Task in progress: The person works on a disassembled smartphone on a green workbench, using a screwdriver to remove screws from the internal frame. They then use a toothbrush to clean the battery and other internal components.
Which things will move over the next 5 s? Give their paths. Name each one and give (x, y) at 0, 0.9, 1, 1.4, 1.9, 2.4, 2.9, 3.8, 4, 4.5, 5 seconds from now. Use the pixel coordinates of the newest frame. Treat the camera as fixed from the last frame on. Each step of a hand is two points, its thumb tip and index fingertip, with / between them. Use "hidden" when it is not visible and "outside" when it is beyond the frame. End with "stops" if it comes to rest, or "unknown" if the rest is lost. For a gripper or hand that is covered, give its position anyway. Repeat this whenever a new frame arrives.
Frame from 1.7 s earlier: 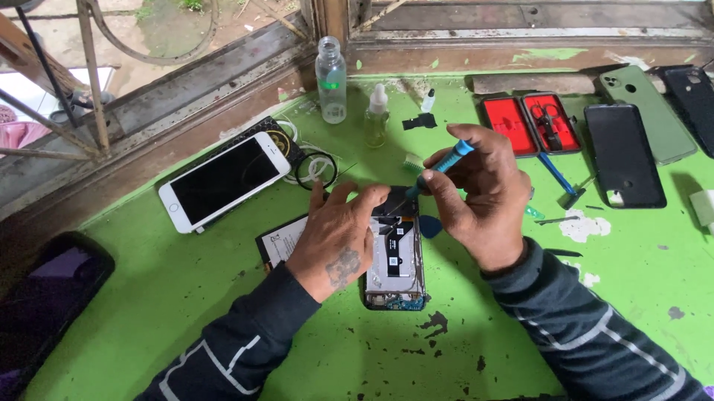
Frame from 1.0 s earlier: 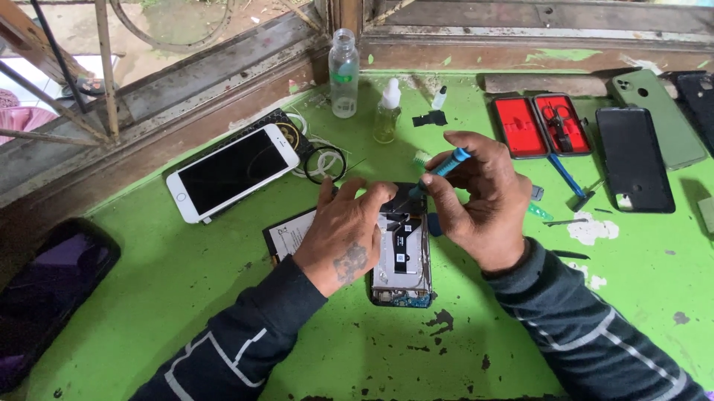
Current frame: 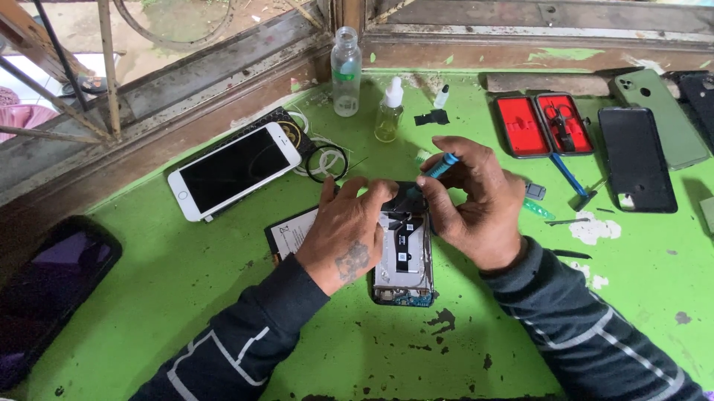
blue precision screwdriver: (427, 180) (447, 173) (449, 172) (449, 174) (449, 175) (449, 175) (467, 160) (498, 170) (506, 183) (509, 170) (504, 171)
left hand: (373, 228)/(393, 193) (378, 220)/(391, 198) (390, 220)/(395, 196) (394, 217)/(389, 204) (391, 217)/(389, 205) (394, 220)/(392, 204) (380, 209)/(393, 202) (391, 224)/(390, 193) (391, 223)/(390, 189) (381, 211)/(398, 169) (383, 207)/(397, 166)
right hand: (422, 174)/(440, 146) (443, 169)/(474, 132) (445, 168)/(476, 131) (443, 172)/(479, 133) (441, 173)/(477, 134) (442, 172)/(477, 134) (474, 149)/(516, 107) (508, 151)/(548, 116) (517, 165)/(552, 132) (515, 153)/(552, 119) (510, 155)/(546, 119)

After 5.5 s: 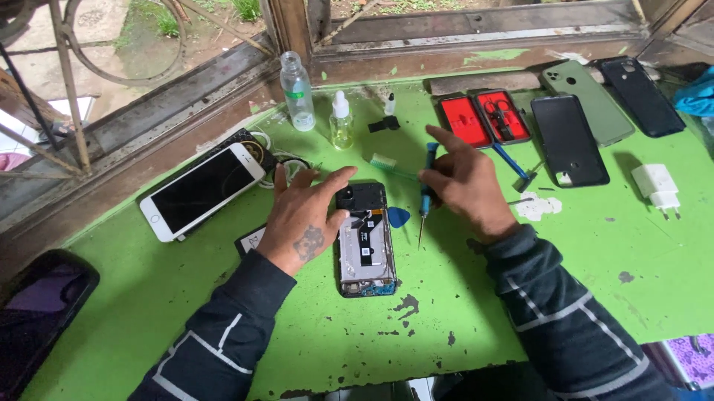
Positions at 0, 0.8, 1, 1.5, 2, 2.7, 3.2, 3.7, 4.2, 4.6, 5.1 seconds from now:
blue precision screwdriver: (427, 189) (403, 203) stops
black plastic motherboard cover: (361, 197) (361, 197) (361, 197) (361, 197) (361, 197) (343, 199) stops
left hand: (342, 210)/(352, 169) (342, 218)/(346, 157) (339, 221)/(340, 151) (344, 233)/(326, 148) stops
right hand: (423, 178)/(429, 132) (395, 203)/(385, 177) (397, 204)/(386, 175) (357, 219)/(347, 200) (357, 218)/(346, 202) (360, 219)/(348, 212) (361, 219)/(350, 213) (360, 221)/(347, 210) (356, 222)/(343, 210) (360, 226)/(347, 206) (354, 218)/(351, 202)

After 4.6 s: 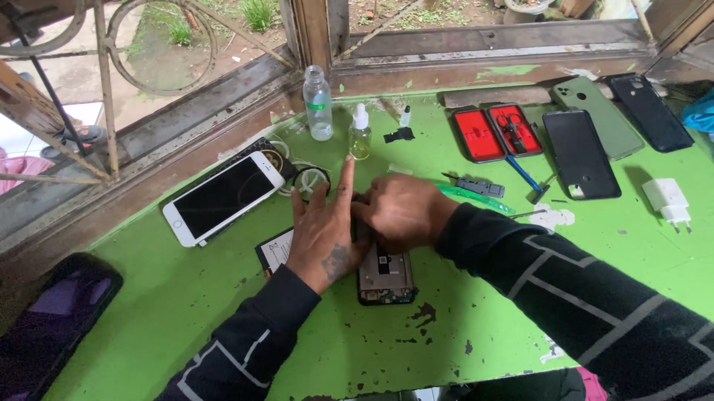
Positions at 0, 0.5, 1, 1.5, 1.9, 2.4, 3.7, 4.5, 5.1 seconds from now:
black plastic motherboard cover: (360, 206) (362, 207) (363, 209) (371, 185) (451, 161) (473, 224) (463, 229) stops
flat phone battery: (277, 251) (277, 251) (277, 251) (277, 251) (277, 251) (277, 251) (305, 246) (286, 289) (290, 270)
left hand: (366, 237)/(348, 160) (368, 238)/(349, 161) (367, 237)/(342, 158) (367, 238)/(337, 157) (369, 237)/(351, 159) (367, 239)/(361, 161) (301, 272)/(285, 197) (283, 287)/(281, 273) (244, 271)/(273, 255)
right hand: (380, 233)/(367, 213) (375, 225)/(372, 209) (380, 220)/(363, 206) (386, 191)/(363, 179) (461, 161)/(448, 133) (477, 217)/(460, 198) (479, 181)/(477, 177) (551, 195)/(532, 216) (478, 254)/(473, 260)

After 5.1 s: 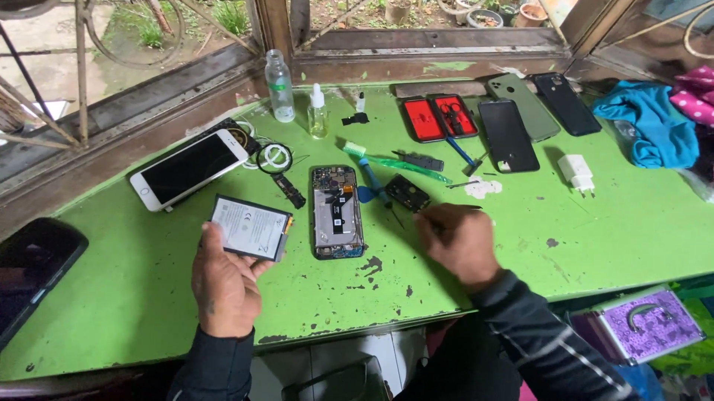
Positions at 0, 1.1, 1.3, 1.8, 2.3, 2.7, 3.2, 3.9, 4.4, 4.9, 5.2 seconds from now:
flat phone battery: (250, 228) (261, 227) (257, 222) (242, 252) (241, 260) (271, 262) (321, 214) (316, 198) (318, 199) (313, 196) (312, 195)
green toothbrush: (399, 164) (399, 142) (403, 136) (316, 238) (270, 278) (296, 248) (346, 214) (376, 182) (377, 177) (375, 193) (381, 189)
left hand: (206, 227)/(235, 217) (247, 215)/(258, 215) (239, 212)/(253, 209) (205, 220)/(240, 212) (198, 230)/(229, 210) (225, 223)/(271, 202) (262, 182)/(326, 166) (269, 162)/(323, 169) (269, 162)/(321, 167) (299, 170)/(317, 165) (291, 167)/(316, 164)
right hand: (418, 215)/(415, 222) (399, 148)/(398, 136) (401, 135)/(402, 129) (341, 242)/(328, 234) (300, 284)/(279, 263) (330, 251)/(311, 244) (369, 218)/(356, 211) (398, 184)/(386, 193) (393, 181)/(379, 179) (388, 195)/(374, 200) (391, 193)/(382, 196)

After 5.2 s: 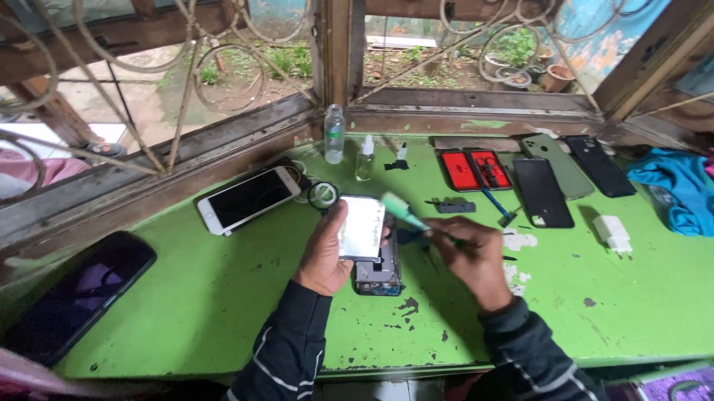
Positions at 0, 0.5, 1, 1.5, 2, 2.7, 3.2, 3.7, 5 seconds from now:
flat phone battery: (360, 228) (356, 224) (368, 234) (362, 227) (349, 231) (384, 242) (374, 234) (375, 234) (304, 228)
green toothbrush: (428, 228) (409, 234) (424, 227) (404, 248) (405, 250) (407, 249) (411, 261) (413, 258) (364, 284)
left hand: (343, 201)/(364, 201) (325, 196)/(357, 194) (340, 202)/(373, 203) (345, 211)/(349, 189) (346, 216)/(321, 197) (348, 207)/(383, 215) (331, 205)/(373, 209) (339, 201)/(379, 208) (264, 211)/(325, 182)
right hand: (431, 233)/(424, 235) (419, 241)/(406, 236) (428, 233)/(420, 233) (405, 252)/(397, 244) (404, 258)/(398, 249) (412, 250)/(398, 244) (412, 262)/(401, 259) (418, 260)/(404, 257) (369, 298)/(362, 277)

